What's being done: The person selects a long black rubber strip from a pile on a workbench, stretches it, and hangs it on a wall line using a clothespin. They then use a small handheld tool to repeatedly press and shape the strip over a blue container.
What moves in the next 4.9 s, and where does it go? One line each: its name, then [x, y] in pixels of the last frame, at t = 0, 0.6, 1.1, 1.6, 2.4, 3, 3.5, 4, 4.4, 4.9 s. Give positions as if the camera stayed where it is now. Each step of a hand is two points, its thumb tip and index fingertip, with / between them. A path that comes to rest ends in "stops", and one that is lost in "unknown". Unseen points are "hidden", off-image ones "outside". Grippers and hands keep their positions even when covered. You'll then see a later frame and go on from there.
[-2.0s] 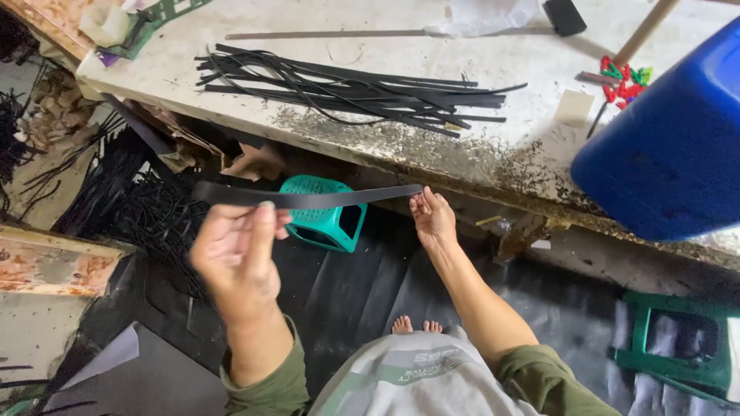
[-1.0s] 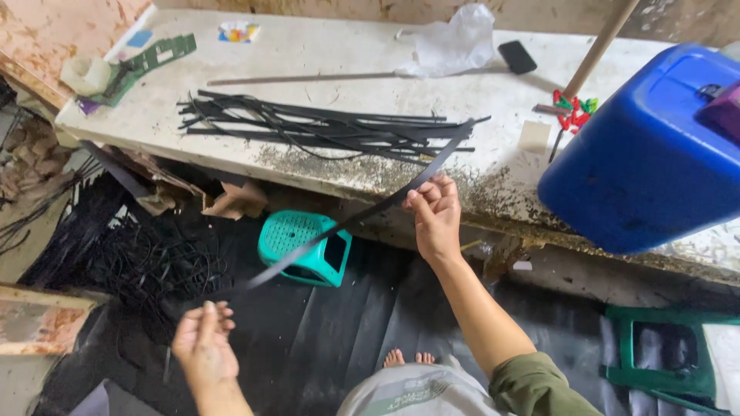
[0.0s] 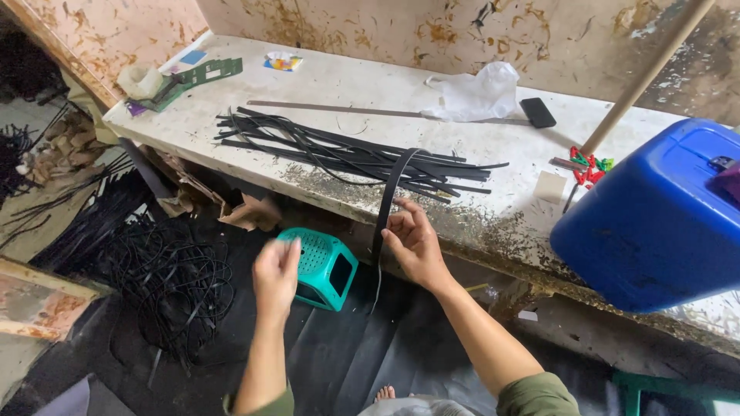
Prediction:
long black rubber strip: [384, 210] [393, 227] [390, 226] [397, 207] [350, 203] [260, 191] [235, 190] [206, 186] [205, 121] [172, 19]
left hand: [300, 245]/[297, 257] [416, 151]/[417, 148] [403, 142]/[402, 152] [396, 177]/[397, 200] [352, 158]/[343, 162] [253, 134]/[251, 147] [167, 88]/[168, 105] [64, 69]/[72, 109] outside/[10, 109] [71, 77]/[75, 94]
right hand: [385, 233]/[397, 202] [392, 242]/[396, 211] [393, 242]/[395, 215] [421, 138]/[427, 142] [346, 134]/[349, 139] [261, 124]/[268, 131] [255, 221]/[284, 210] [260, 228]/[269, 227] [249, 166]/[257, 168] [214, 35]/[224, 42]

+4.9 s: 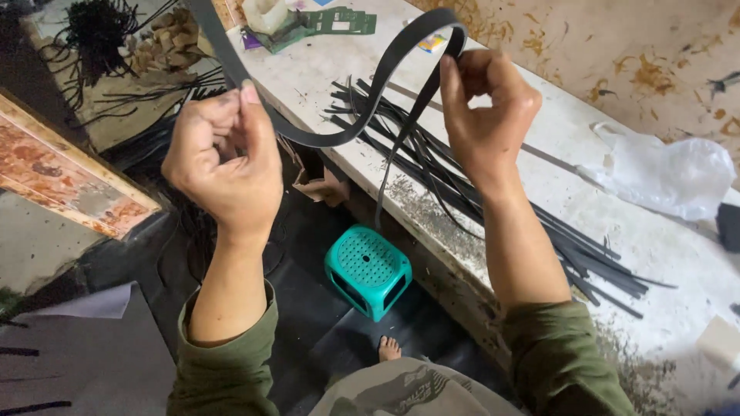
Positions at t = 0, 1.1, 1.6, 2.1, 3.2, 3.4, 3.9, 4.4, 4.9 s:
long black rubber strip: [416, 32] [371, 10] outside outside outside outside outside outside outside
left hand: [245, 89]/[242, 118] [250, 52]/[250, 71] [193, 8]/[193, 25] outside outside outside outside outside outside
right hand: [449, 60]/[458, 75] outside/[442, 13] outside unknown

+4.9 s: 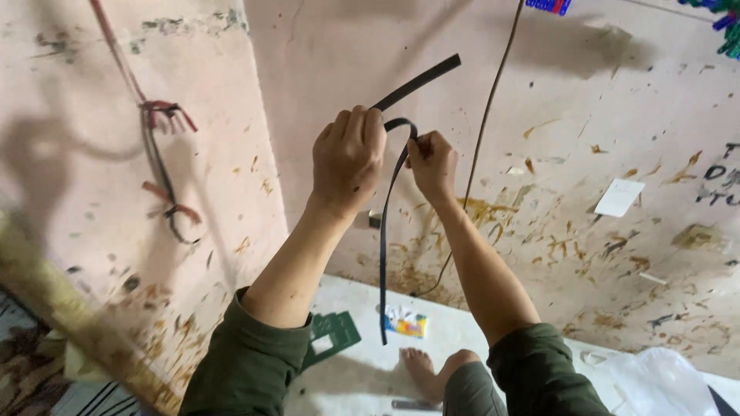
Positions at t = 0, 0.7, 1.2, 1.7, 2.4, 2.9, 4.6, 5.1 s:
long black rubber strip: [407, 122] [404, 139] [403, 113] [407, 105] [417, 102] [417, 106] hidden [344, 82]
left hand: [372, 115]/[377, 124] [429, 48]/[432, 57] [414, 44]/[425, 54] [418, 42]/[429, 44] [427, 40]/[441, 42] [434, 38]/[446, 44] [222, 135]/[229, 100] [160, 186]/[131, 120]
right hand: [410, 143]/[411, 148] [398, 177]/[400, 176] outside outside outside outside unknown

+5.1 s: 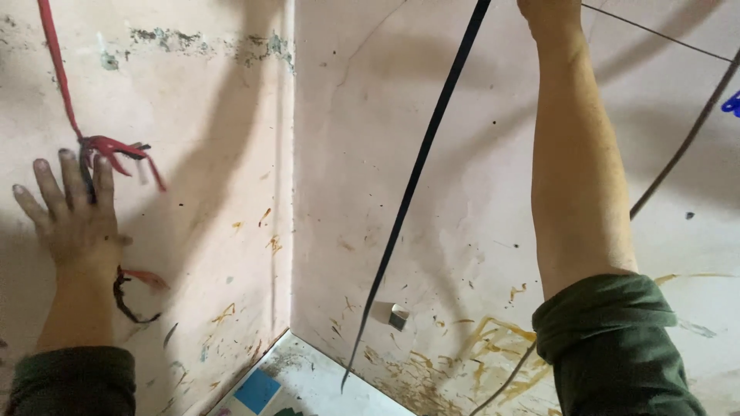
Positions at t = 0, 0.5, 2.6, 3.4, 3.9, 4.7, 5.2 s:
long black rubber strip: [416, 173] [398, 145] [317, 140] stops
left hand: [129, 245]/[104, 159] [112, 259]/[109, 166] [119, 248]/[134, 156] [179, 232]/[155, 180] outside outside outside
right hand: [537, 47]/[540, 44] [537, 62]/[537, 54] unknown

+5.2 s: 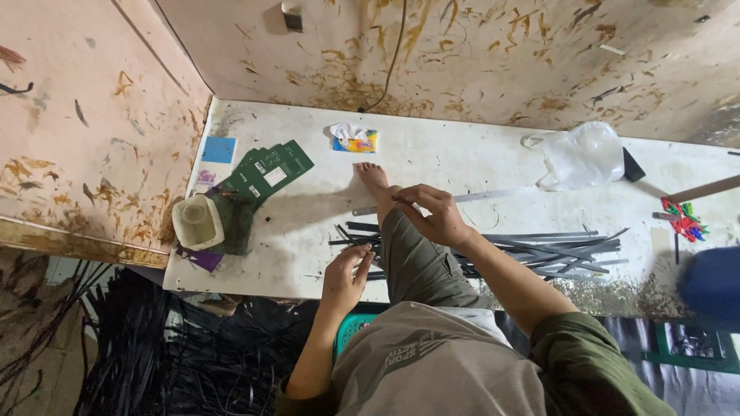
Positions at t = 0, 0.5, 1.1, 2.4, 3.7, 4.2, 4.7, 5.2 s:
long black rubber strip: hidden hidden hidden [496, 279] [514, 289] [580, 295] [686, 283] outside
left hand: [373, 251]/[370, 255] [378, 271]/[376, 271] [392, 283]/[389, 282] [466, 292]/[464, 289] [520, 299]/[522, 289] [538, 279]/[538, 278] [625, 238]/[629, 236] [695, 237]/[694, 222]
right hand: [396, 201]/[399, 202] [404, 223]/[409, 225] [428, 233]/[433, 237] [501, 254]/[503, 254] [523, 297]/[523, 294] [633, 321]/[633, 320] outside outside

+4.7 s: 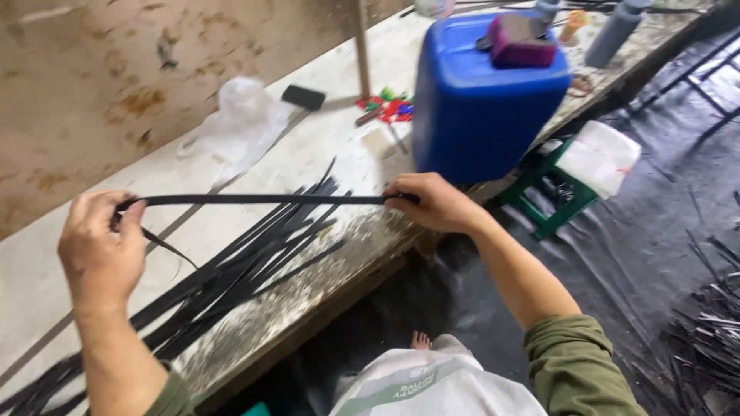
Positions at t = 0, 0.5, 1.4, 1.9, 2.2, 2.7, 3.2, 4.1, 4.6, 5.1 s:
long black rubber strip: [254, 199] [352, 102] [500, 13] outside outside [434, 23] [359, 10] [387, 28] [432, 2] [449, 8]
left hand: [139, 205]/[134, 199] [288, 123]/[277, 107] [497, 10]/outside outside outside [424, 8]/[429, 14] [347, 13]/[341, 20] outside outside outside
right hand: [385, 204]/[387, 201] [429, 120]/[425, 111] [556, 17]/outside outside [508, 23]/[508, 14] [493, 59]/[488, 48] [508, 67]/[498, 55] [522, 37]/[516, 40] [538, 7]/[542, 1] outside

